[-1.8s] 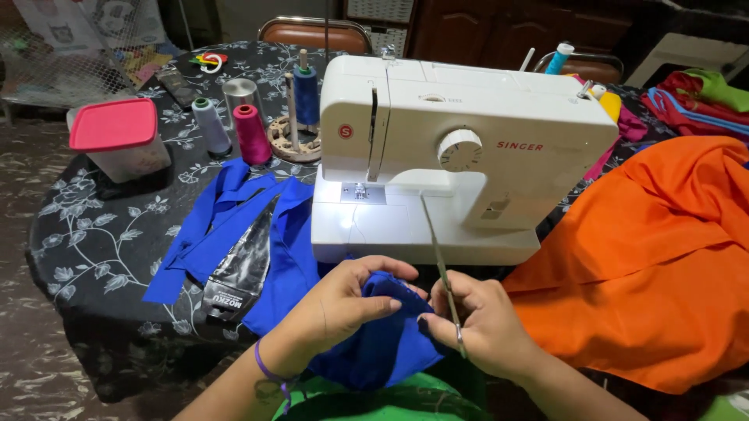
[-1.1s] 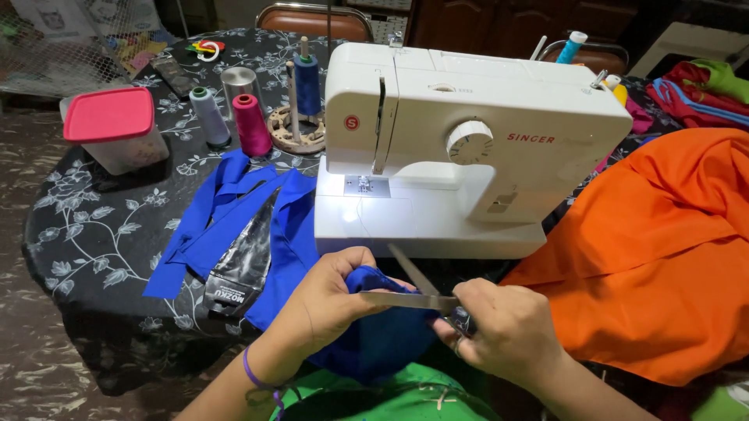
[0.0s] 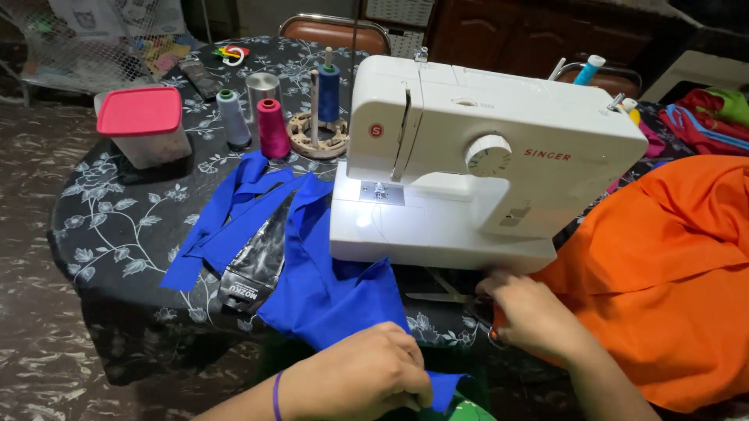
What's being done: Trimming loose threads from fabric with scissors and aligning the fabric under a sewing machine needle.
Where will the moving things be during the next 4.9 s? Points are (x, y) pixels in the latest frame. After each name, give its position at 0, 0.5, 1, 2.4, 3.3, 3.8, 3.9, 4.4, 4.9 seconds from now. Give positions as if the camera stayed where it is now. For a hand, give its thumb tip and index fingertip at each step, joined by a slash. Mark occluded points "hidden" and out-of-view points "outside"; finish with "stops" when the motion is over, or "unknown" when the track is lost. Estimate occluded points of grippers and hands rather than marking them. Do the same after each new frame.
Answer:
blue fabric piece: (339, 298) (356, 310) (359, 305) (350, 288) (332, 281) (328, 281) (314, 273) (291, 270) (298, 279)
left hand: (417, 404)/(421, 407) (357, 255)/(360, 243) (376, 252)/(380, 259) (377, 227)/(376, 236) (323, 230)/(328, 240) (317, 283)/(317, 301) (301, 300)/(303, 317) (318, 132)/(322, 130) (329, 158)/(332, 161)
right hand: (502, 333)/(480, 294) (391, 282)/(382, 260) (394, 273)/(385, 254) (389, 264)/(379, 227) (341, 229)/(332, 212) (351, 255)/(345, 265) (347, 290)/(337, 292) (370, 203)/(349, 200) (366, 263)/(345, 262)

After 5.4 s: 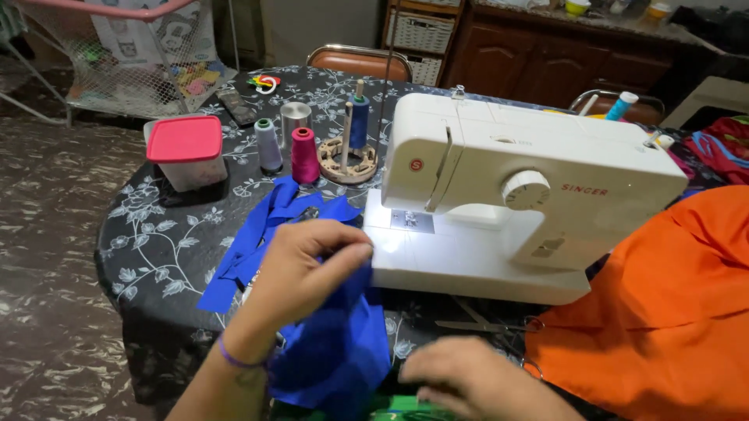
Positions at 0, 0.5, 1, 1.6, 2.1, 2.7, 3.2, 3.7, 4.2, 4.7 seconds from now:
blue fabric piece: (334, 327) (370, 355) (401, 380) (405, 381) (414, 355) (389, 362) (364, 328) (348, 304) (327, 262) (332, 255)
left hand: (366, 249)/(369, 252) (428, 303)/(427, 282) (462, 320)/(471, 310) (458, 317)/(465, 314) (438, 262)/(439, 275) (445, 269)/(446, 274) (428, 263)/(437, 262) (403, 231)/(393, 232) (408, 250)/(411, 225) (403, 252)/(410, 227)
right hand: (415, 392)/(401, 383) (443, 304)/(454, 294) (476, 322)/(488, 310) (466, 338)/(469, 318) (506, 326)/(506, 314) (470, 334)/(466, 322) (435, 269)/(438, 256) (421, 224)/(431, 237) (402, 210)/(416, 191) (431, 232)/(436, 218)

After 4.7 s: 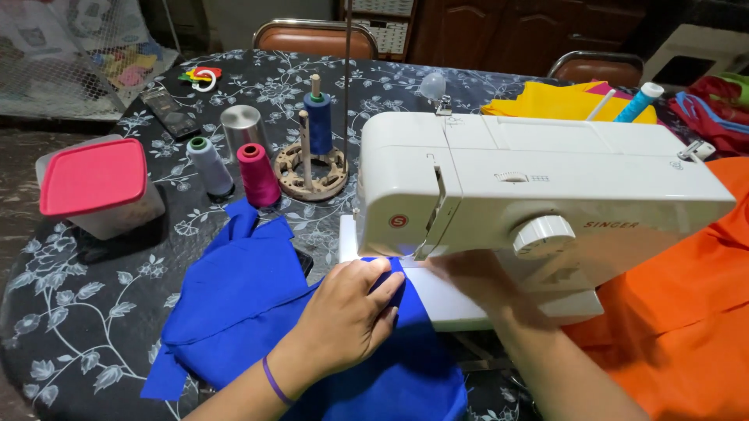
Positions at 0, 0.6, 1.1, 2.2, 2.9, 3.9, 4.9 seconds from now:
right hand: (422, 258)/(425, 239) (430, 260)/(434, 240) (434, 260)/(439, 240) (406, 343)/(416, 351) (403, 337)/(412, 339) stops

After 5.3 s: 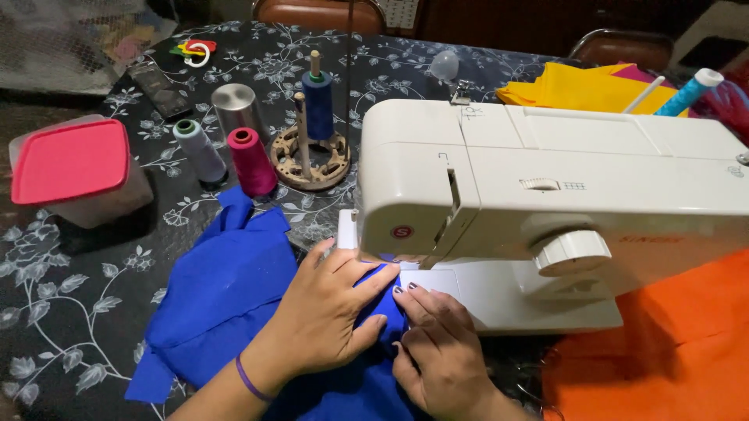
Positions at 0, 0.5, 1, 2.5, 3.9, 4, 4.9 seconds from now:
right hand: (399, 344)/(405, 340) (396, 345)/(406, 339) (397, 342)/(405, 339) (443, 254)/(447, 221) (424, 277)/(402, 262) (426, 274)/(399, 254) (436, 258)/(440, 242)

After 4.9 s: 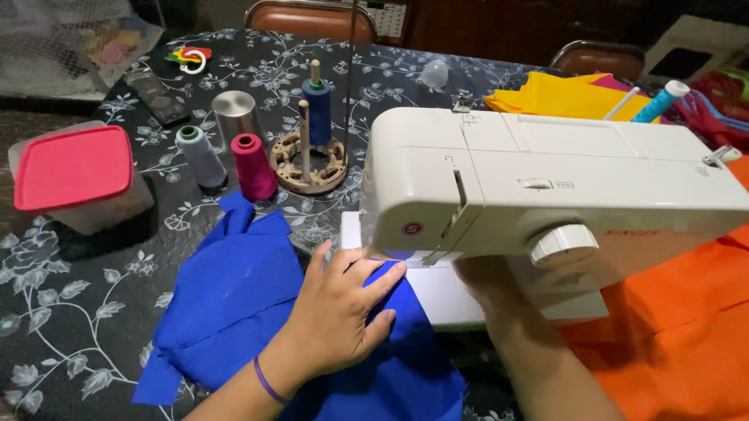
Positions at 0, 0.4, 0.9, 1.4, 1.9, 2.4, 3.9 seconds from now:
blue fabric piece: (302, 334) (301, 337) (306, 335) (311, 332) (310, 334) (310, 335) (318, 344)
left hand: (394, 315)/(403, 269) (394, 319)/(401, 275) (394, 324)/(396, 281) (396, 322)/(397, 280) (396, 323)/(394, 281) (398, 322)/(399, 274) (385, 307)/(382, 269)
right hand: (434, 260)/(437, 244) (412, 302)/(430, 301) (416, 311)/(423, 313) (413, 318)/(415, 309) (413, 316)/(412, 306) (412, 315)/(413, 306) (405, 312)/(421, 314)

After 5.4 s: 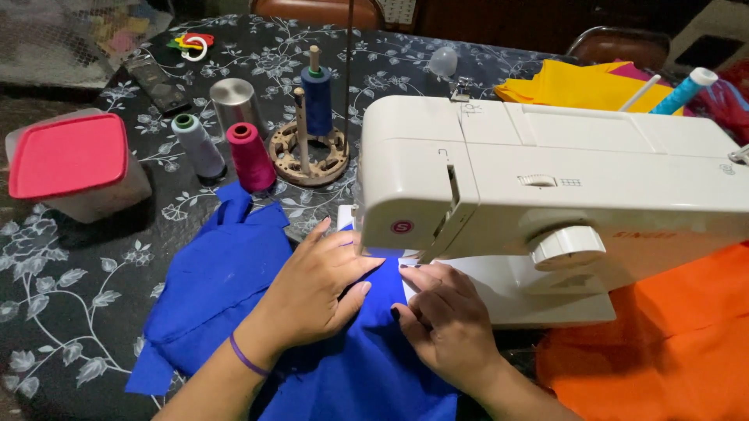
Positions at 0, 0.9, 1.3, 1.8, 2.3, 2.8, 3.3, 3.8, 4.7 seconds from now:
blue fabric piece: (318, 339) (323, 337) (327, 332) (329, 330) (332, 329) (331, 333) (331, 331) (331, 329) (329, 338)
left hand: (369, 285)/(382, 265) (367, 279)/(391, 270) (363, 285)/(385, 268) (368, 279)/(388, 265) (357, 279)/(383, 268) (368, 292)/(374, 281) (364, 283)/(369, 272) (360, 277)/(373, 266) (381, 295)/(374, 298)
right hand: (397, 306)/(413, 310) (397, 307)/(412, 309) (397, 308)/(412, 310) (396, 308)/(412, 309) (397, 311)/(405, 294) (396, 314)/(410, 312) (396, 316)/(409, 314) (395, 316)/(411, 316) (396, 334)/(408, 334)

